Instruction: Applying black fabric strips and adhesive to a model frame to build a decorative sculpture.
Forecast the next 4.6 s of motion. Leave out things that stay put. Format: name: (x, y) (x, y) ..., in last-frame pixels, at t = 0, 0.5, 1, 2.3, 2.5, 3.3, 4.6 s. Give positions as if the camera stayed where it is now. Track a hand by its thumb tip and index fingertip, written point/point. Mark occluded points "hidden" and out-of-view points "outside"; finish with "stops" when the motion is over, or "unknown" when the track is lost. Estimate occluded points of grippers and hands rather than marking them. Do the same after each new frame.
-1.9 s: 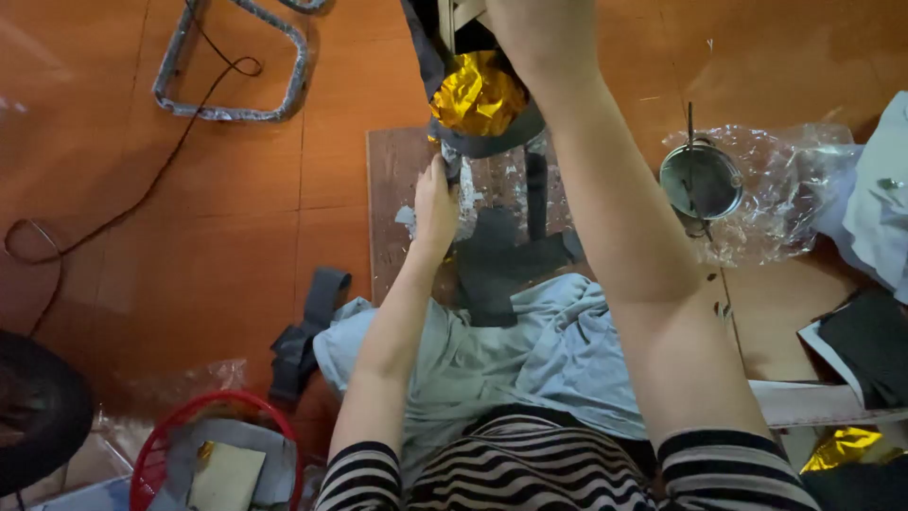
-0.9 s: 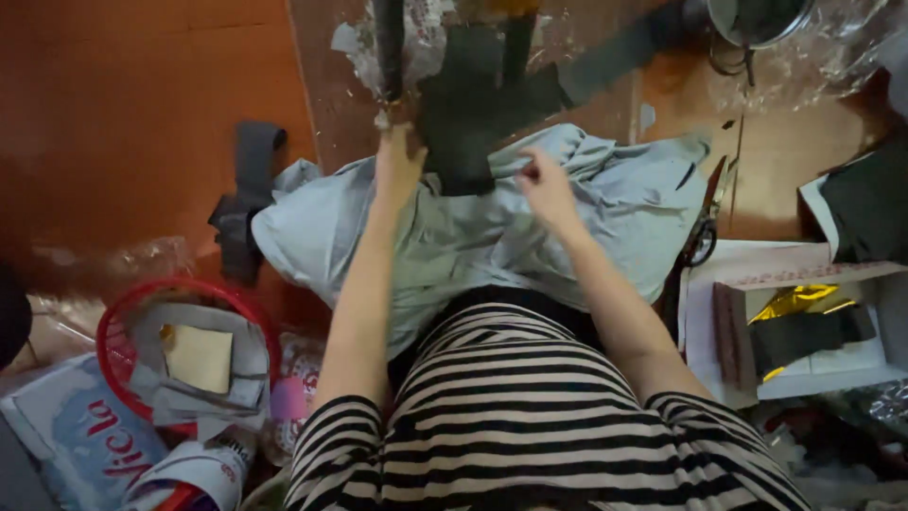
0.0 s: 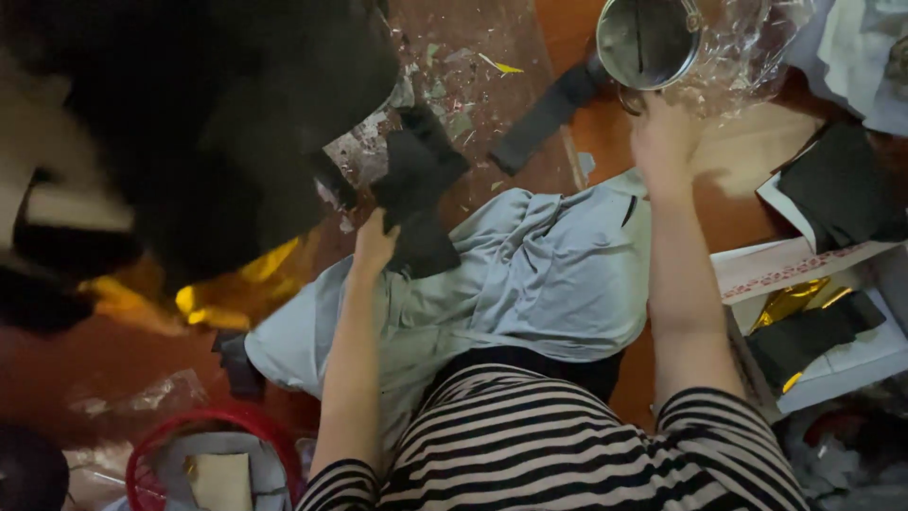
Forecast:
black fabric strip: (418, 227) (419, 223) (407, 221) (391, 210) (395, 209) (411, 211) (281, 380)
thin glue brush: (640, 35) (628, 148) (453, 209) (465, 280) (454, 242) (467, 208) (609, 94)
left hand: (401, 227)/(387, 212) (405, 231)/(411, 224) (428, 255)/(420, 227) (399, 224)/(410, 221) (410, 224)/(421, 216) (438, 249)/(428, 222) (405, 281)/(380, 224)
right hand: (641, 111)/(642, 94) (631, 143)/(619, 147) (481, 224)/(475, 215) (503, 293)/(499, 287) (494, 259)/(480, 241) (505, 231)/(492, 205) (385, 288)/(374, 279)

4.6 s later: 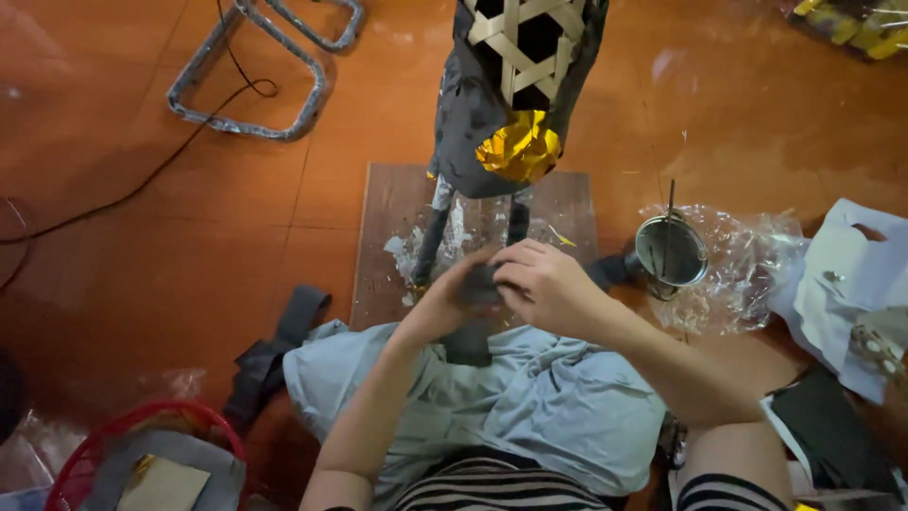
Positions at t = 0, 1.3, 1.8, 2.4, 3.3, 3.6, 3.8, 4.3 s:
black fabric strip: (482, 284) hidden (555, 2) (555, 0) outside (535, 0) (533, 15) hidden

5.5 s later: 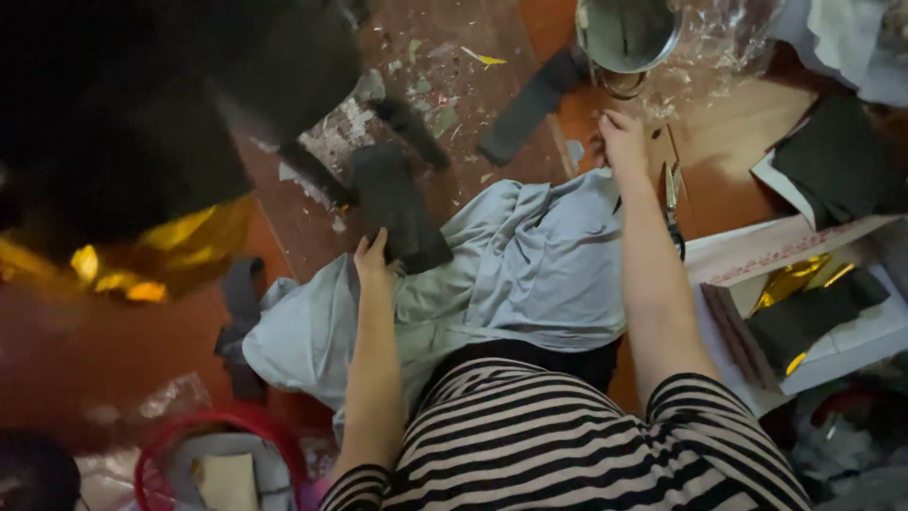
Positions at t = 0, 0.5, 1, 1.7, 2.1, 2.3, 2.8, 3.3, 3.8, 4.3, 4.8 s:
black fabric strip: (400, 210) (418, 201) (434, 198) (417, 192) (416, 193) (421, 193) (419, 206) (384, 175) (380, 204) (363, 183) outside
thin glue brush: (607, 131) (502, 222) (410, 212) (413, 286) (430, 247) (422, 211) (561, 169) (463, 148) stops
left hand: (382, 228)/(379, 223) (402, 231)/(402, 223) (417, 237)/(414, 222) (394, 222)/(406, 214) (396, 226)/(406, 218) (400, 224)/(412, 219) (393, 222)/(408, 212) (345, 193)/(372, 183) (357, 219)/(374, 223) (292, 260)/(283, 243) outside
right hand: (604, 113)/(599, 109) (535, 228)/(523, 220) (447, 221)/(436, 200) (467, 298)/(456, 285) (492, 269)/(479, 252) (453, 209)/(454, 204) (582, 187)/(582, 162) (395, 225)/(362, 212) (360, 223)/(348, 214) (316, 223)/(290, 220) outside

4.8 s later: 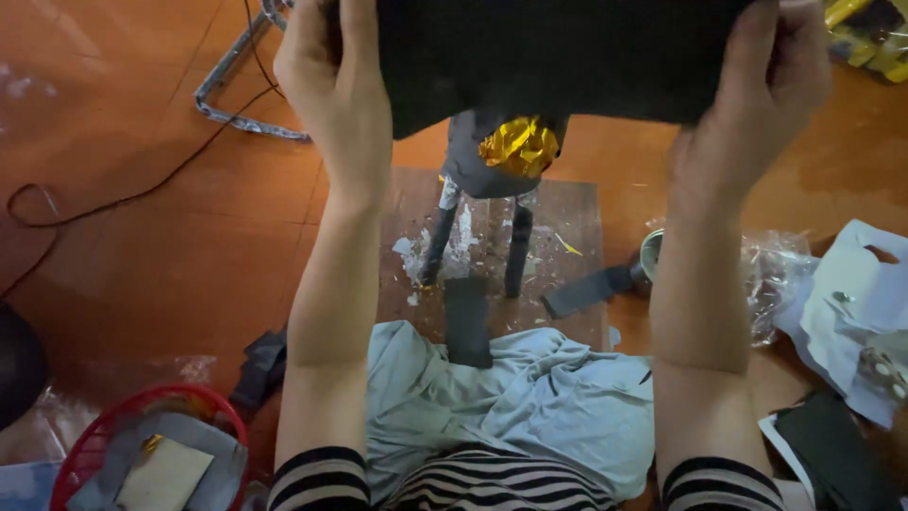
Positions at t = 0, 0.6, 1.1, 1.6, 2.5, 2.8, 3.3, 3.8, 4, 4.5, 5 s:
black fabric strip: (553, 57) (522, 58) (514, 63) (499, 59) (487, 69) (499, 56) (514, 79) hidden hidden hidden hidden
black fabric strip: (467, 322) (467, 322) (467, 322) (467, 322) (467, 322) (467, 322) (467, 322) (467, 322) (467, 322) (481, 267) (471, 283)
left hand: outside/(373, 18) outside/(389, 15) outside/(405, 31) outside (417, 12)/outside (391, 23)/outside (417, 69)/(465, 45) (409, 192)/(432, 192) (405, 272)/(416, 271) (435, 326)/(435, 324) (452, 323)/(447, 320)
right hand: (762, 12)/(747, 44) (677, 17)/(648, 35) (633, 29)/(607, 46) (598, 22)/(577, 32) (543, 44)/(559, 2) (619, 44)/outside (612, 78)/(582, 28) unknown

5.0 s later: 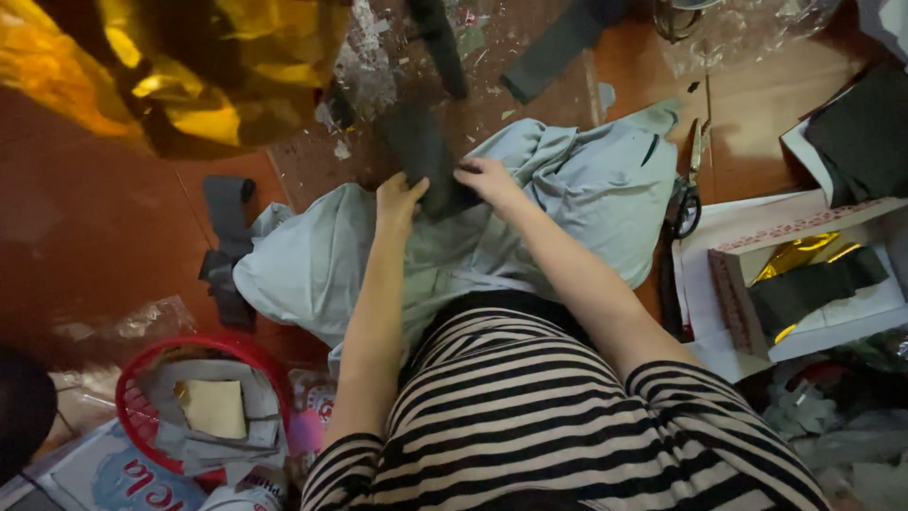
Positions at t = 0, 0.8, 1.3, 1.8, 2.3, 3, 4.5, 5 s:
black fabric strip: hidden hidden (417, 182) (425, 151) (439, 122) (439, 120) (417, 127) (430, 137)
black fabric strip: (426, 159) (428, 162) (485, 115) (841, 211) (837, 286) stops
thin glue brush: hidden hidden hidden hidden hidden (685, 100) (406, 144) (446, 216)
left hand: (429, 178)/(422, 173) (409, 185)/(408, 184) (405, 183)/(405, 170) (422, 167)/(417, 153) (435, 146)/(408, 118) (433, 150)/(427, 144) (441, 174)/(438, 153) (432, 165)/(440, 158)
right hand: (457, 171)/(457, 157) (442, 178)/(449, 170) (516, 142)/(528, 136) (858, 212)/outside outside (693, 69)/(685, 69) (454, 147)/(441, 126) (516, 232)/(501, 218)

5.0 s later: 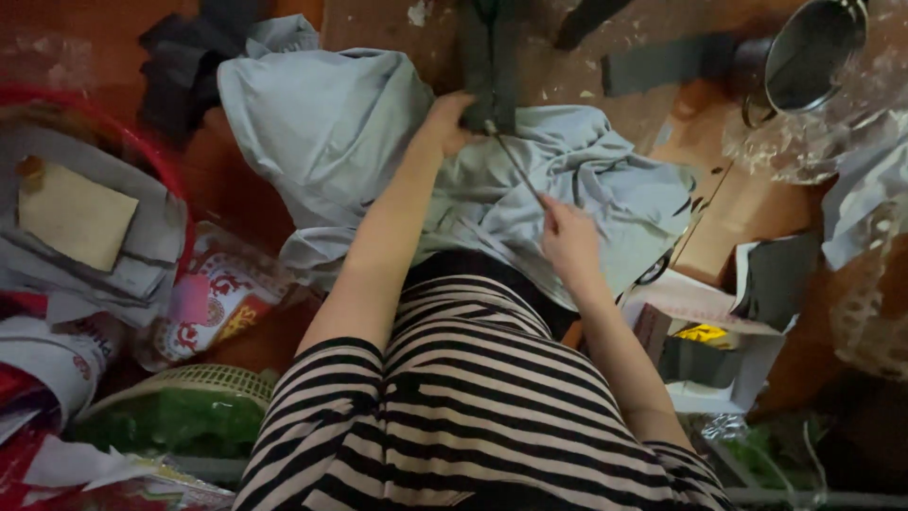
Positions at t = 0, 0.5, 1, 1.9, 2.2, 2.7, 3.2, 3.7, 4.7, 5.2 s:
black fabric strip: (490, 64) (493, 51) (484, 49) (510, 95) (508, 90) (636, 64) hidden hidden outside outside
thin glue brush: (522, 173) (575, 131) (574, 66) outside stops
left hand: (475, 94)/(486, 92) (472, 85)/(487, 90) (463, 92)/(477, 97) (484, 86)/(492, 94) (467, 102)/(514, 118) (466, 15)/outside unknown
right hand: (548, 217)/(541, 196) (576, 178)/(573, 152) (548, 95)/(548, 66) (520, 137)/(527, 71) (527, 108)/(534, 84) (776, 136)/(865, 87) unknown

